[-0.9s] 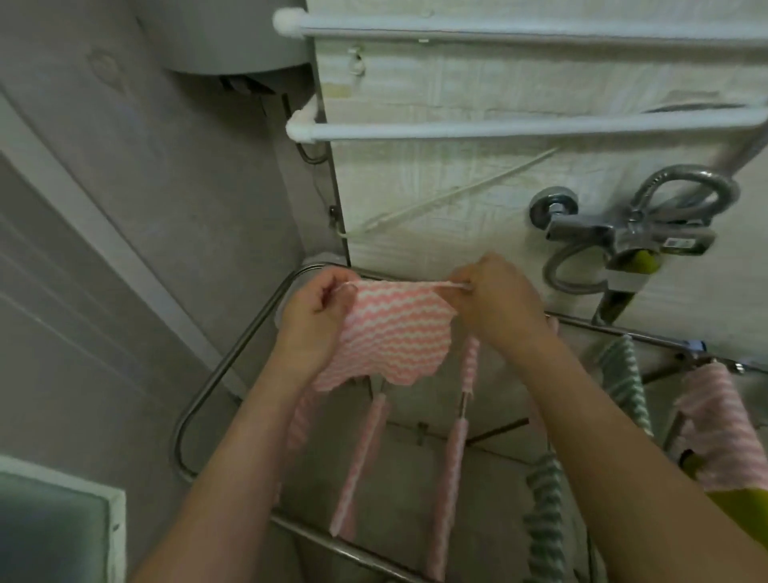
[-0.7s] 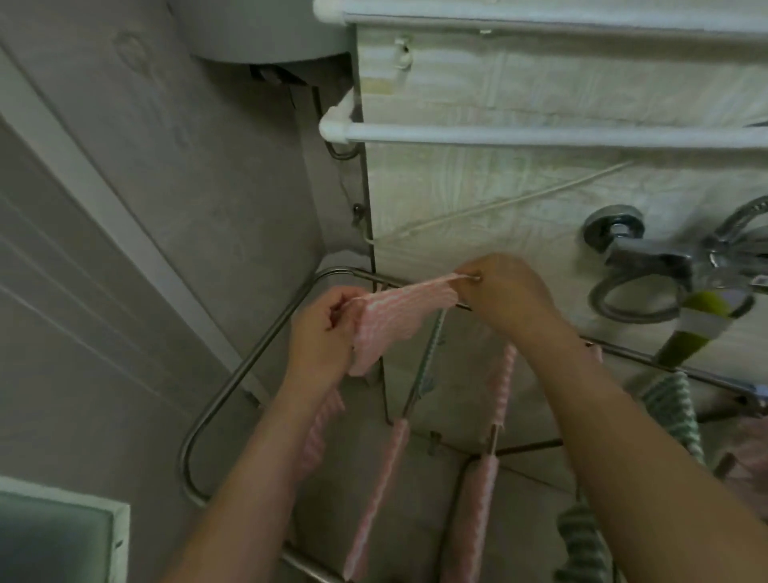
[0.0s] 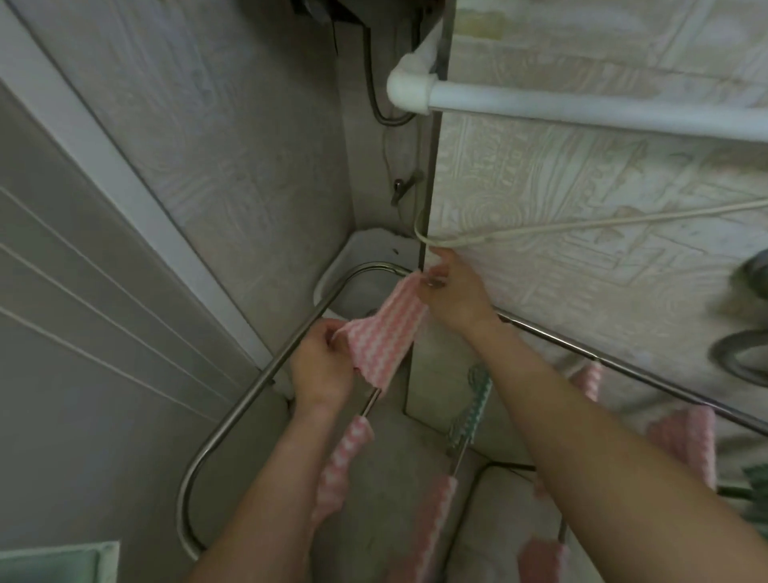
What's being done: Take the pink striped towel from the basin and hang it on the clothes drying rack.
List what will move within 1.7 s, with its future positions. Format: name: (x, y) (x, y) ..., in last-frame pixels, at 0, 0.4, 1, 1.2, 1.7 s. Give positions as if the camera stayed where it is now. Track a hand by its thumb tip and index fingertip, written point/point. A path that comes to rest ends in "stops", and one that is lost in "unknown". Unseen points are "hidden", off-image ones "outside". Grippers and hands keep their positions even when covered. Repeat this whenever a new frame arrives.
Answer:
pink and white striped towel: (384, 334) (410, 330) (409, 343) stops
left hand: (345, 332)/(357, 323) (391, 367)/(398, 351) (435, 395)/(435, 367) (465, 479)/(473, 404) (466, 472)/(465, 417)
right hand: (419, 282)/(424, 254) (421, 302)/(425, 309) (483, 359)/(487, 350) (471, 401)/(484, 399) (514, 434)/(512, 435)

